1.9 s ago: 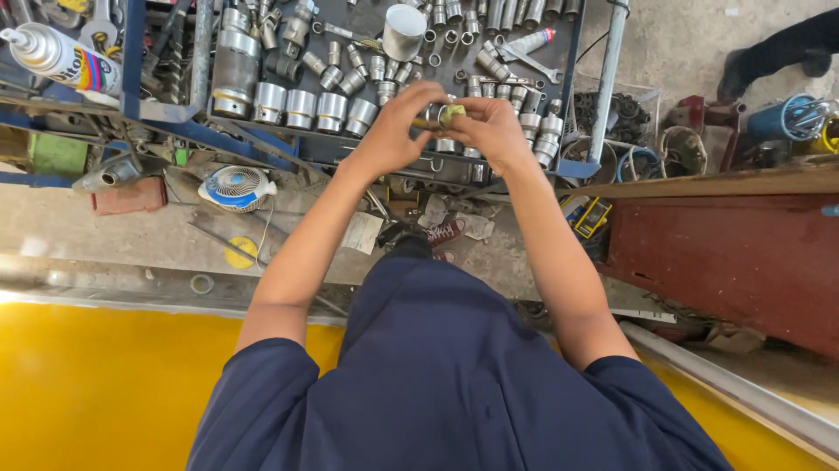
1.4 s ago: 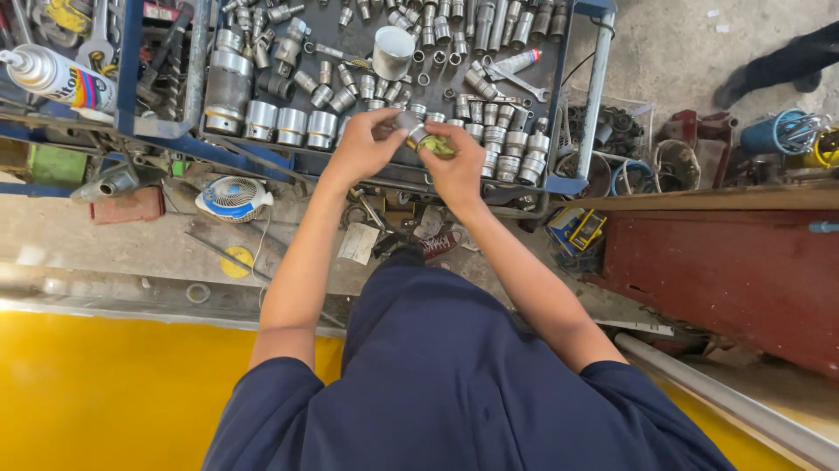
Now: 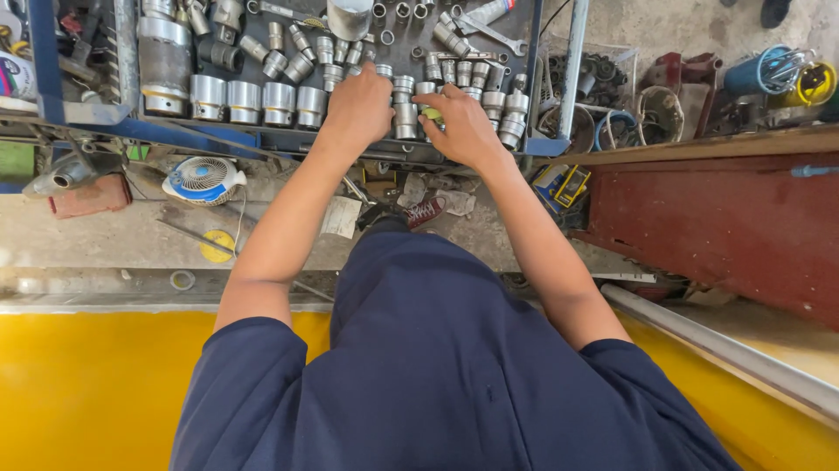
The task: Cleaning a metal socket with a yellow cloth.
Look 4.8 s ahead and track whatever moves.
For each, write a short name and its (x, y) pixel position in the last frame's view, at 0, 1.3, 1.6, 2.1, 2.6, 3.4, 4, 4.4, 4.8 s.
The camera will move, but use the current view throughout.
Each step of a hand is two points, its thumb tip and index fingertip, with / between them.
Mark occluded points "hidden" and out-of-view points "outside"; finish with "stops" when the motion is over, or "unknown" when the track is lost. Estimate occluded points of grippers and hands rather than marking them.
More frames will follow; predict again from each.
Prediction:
yellow cloth: (431, 114) (500, 103) (624, 173) (679, 421) outside outside (639, 452) (674, 470) (689, 456)
large chrome socket: (406, 120) (471, 123) (589, 181) (654, 397) outside outside (645, 426) (640, 417) (656, 405)
left hand: (389, 116)/(377, 101) (479, 136)/(475, 93) (592, 191)/(606, 161) (656, 404)/(678, 399) outside outside (697, 421)/(680, 425) (696, 416)/(672, 424) (719, 408)/(686, 421)
right hand: (425, 120)/(415, 99) (474, 108)/(483, 113) (601, 161)/(599, 173) (684, 399)/(671, 398) outside outside (626, 453)/(652, 461) outside (664, 459)/(697, 463)

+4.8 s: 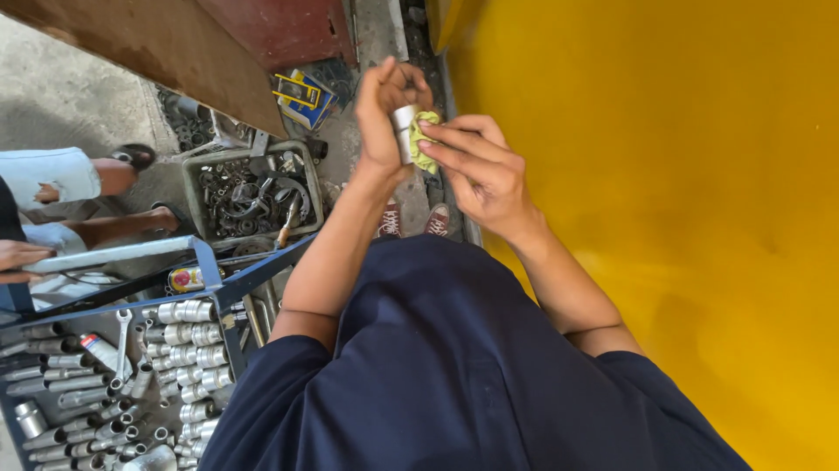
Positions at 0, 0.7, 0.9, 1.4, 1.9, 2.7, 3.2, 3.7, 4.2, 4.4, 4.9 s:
yellow cloth: (425, 140) (398, 135) (390, 157) (364, 148) (350, 179) (376, 259) (388, 371) outside outside outside outside
large chrome socket: (406, 133) (408, 161) (386, 142) (383, 168) (351, 162) (375, 239) (388, 337) (398, 452) outside outside outside
left hand: (384, 61)/(419, 84) (384, 79)/(413, 104) (355, 67)/(393, 85) (351, 89)/(389, 103) (311, 90)/(356, 104) (338, 183)/(381, 188) (357, 296)/(397, 294) (370, 418)/(406, 412) (378, 440)/(418, 437) (375, 456)/(415, 451) (374, 455)/(417, 449)
right hand: (441, 158)/(423, 141) (413, 147)/(395, 133) (411, 172)/(391, 162) (383, 156)/(361, 149) (377, 189)/(351, 186) (396, 259)/(378, 266) (407, 368)/(389, 381) outside outside outside outside

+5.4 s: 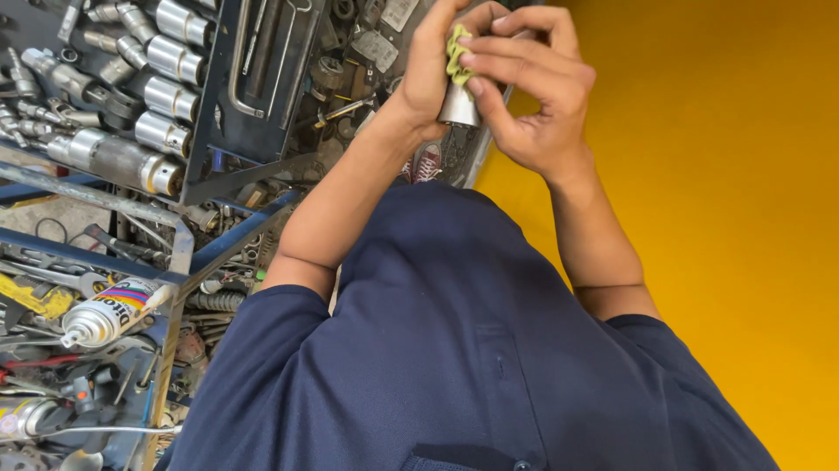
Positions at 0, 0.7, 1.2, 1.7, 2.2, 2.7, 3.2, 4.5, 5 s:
yellow cloth: (459, 55) (444, 63) (461, 73) (460, 79) (468, 63) (454, 74) (451, 91) (483, 69) (446, 106)
large chrome socket: (460, 96) (442, 93) (447, 88) (442, 86) (452, 89) (447, 96) (453, 63) (478, 100) (420, 120)
left hand: outside/(507, 32) outside/(483, 23) outside/(488, 19) (416, 23)/(461, 40) (402, 21)/(468, 55) (377, 32)/(458, 55) (362, 26)/(460, 47) (438, 29)/(501, 56) (396, 75)/(440, 90)
right hand: (474, 76)/(467, 60) (463, 90)/(455, 75) (459, 111)/(455, 53) (449, 143)/(461, 73) (482, 71)/(476, 54) (471, 89)/(462, 77) (462, 117)/(455, 109) (492, 84)/(489, 68) (459, 115)/(455, 105)

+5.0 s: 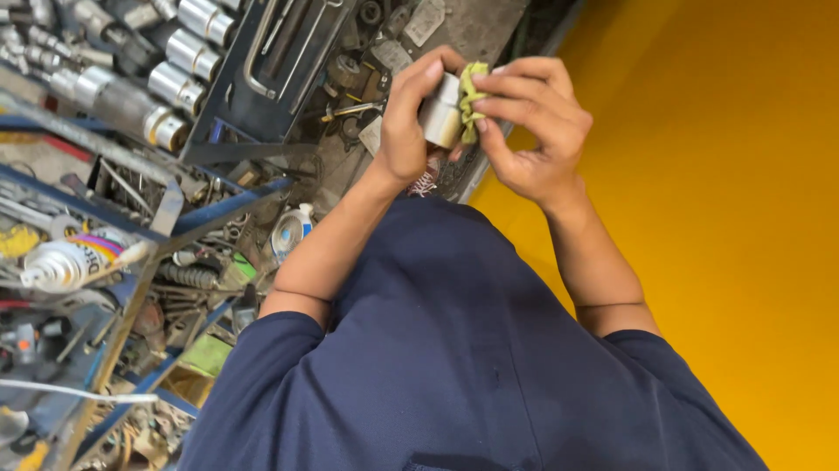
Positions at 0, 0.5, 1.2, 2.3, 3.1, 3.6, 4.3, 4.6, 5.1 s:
yellow cloth: (472, 101) (333, 166) (220, 269) (177, 243) (184, 237) (179, 184) (203, 208) (203, 215) (163, 186)
large chrome socket: (443, 111) (339, 171) (218, 246) (191, 199) (203, 187) (225, 187) (207, 177) (216, 180) (206, 198)
left hand: (430, 62)/(467, 87) (291, 152)/(357, 139) (165, 279)/(226, 225) (186, 230)/(181, 179) (176, 199)/(186, 166) (191, 189)/(195, 154) (157, 199)/(184, 154) (159, 218)/(204, 158) (136, 219)/(197, 183)
right hand: (482, 112)/(482, 100) (354, 183)/(339, 182) (252, 269)/(236, 286) (188, 245)/(157, 238) (209, 239)/(197, 248) (185, 172)/(181, 181) (236, 217)/(217, 227) (231, 221)/(218, 229) (181, 180)/(163, 188)

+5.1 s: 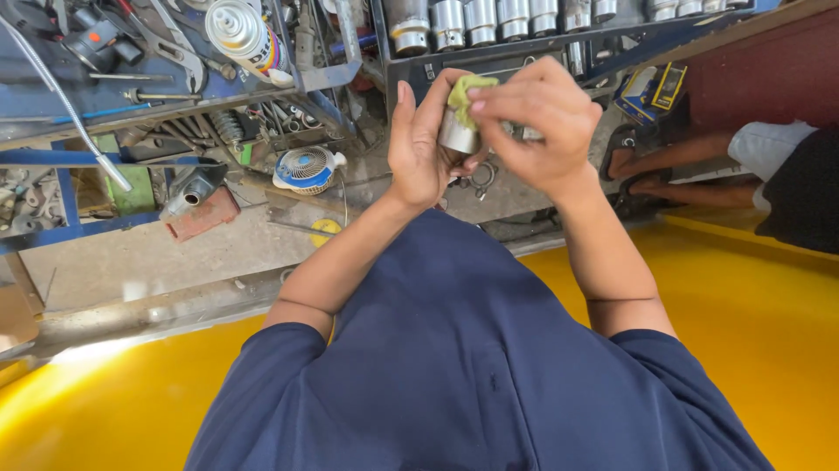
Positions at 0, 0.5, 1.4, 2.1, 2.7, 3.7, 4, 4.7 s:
yellow cloth: (469, 96) (453, 126) (451, 131) (467, 90) (483, 30) (470, 60) (469, 65) (447, 69)
large chrome socket: (459, 126) (467, 111) (464, 113) (458, 114) (474, 57) (464, 72) (477, 58) (466, 53)
left hand: (396, 84)/(469, 113) (410, 90)/(481, 91) (411, 126)/(479, 93) (415, 85)/(488, 68) (461, 42)/(480, 2) (435, 39)/(481, 31) (432, 32)/(479, 25) (425, 22)/(474, 33)
right hand: (476, 103)/(477, 100) (454, 154)/(448, 150) (452, 159)/(452, 151) (478, 107)/(475, 106) (492, 48)/(496, 34) (481, 68)/(483, 53) (477, 65)/(480, 52) (452, 95)/(451, 85)

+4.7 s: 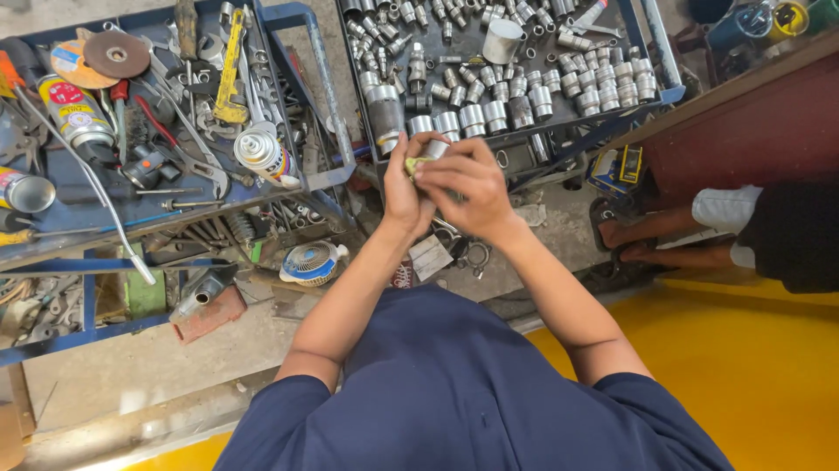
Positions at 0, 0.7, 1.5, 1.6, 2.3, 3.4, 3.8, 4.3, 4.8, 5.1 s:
yellow cloth: (416, 165) (425, 151) (432, 145) (428, 150) (416, 163) (427, 140) (420, 129) (420, 121) (421, 117) (414, 135)
large chrome socket: (433, 153) (429, 170) (432, 165) (426, 166) (432, 150) (438, 126) (421, 146) (429, 114) (423, 136) (426, 127)
left hand: (400, 135)/(437, 140) (396, 142)/(429, 137) (392, 137)/(436, 134) (391, 134)/(436, 134) (392, 132)/(437, 135) (414, 124)/(434, 101) (409, 125)/(436, 107) (407, 119)/(423, 100) (405, 125)/(420, 106) (407, 121)/(423, 108)
right hand: (422, 183)/(419, 176) (434, 151)/(432, 142) (442, 158)/(434, 147) (440, 162)/(430, 154) (420, 189)/(413, 179) (435, 147)/(430, 139) (422, 142)/(420, 133) (418, 133)/(418, 125) (425, 131)/(424, 119) (416, 150)/(414, 142)

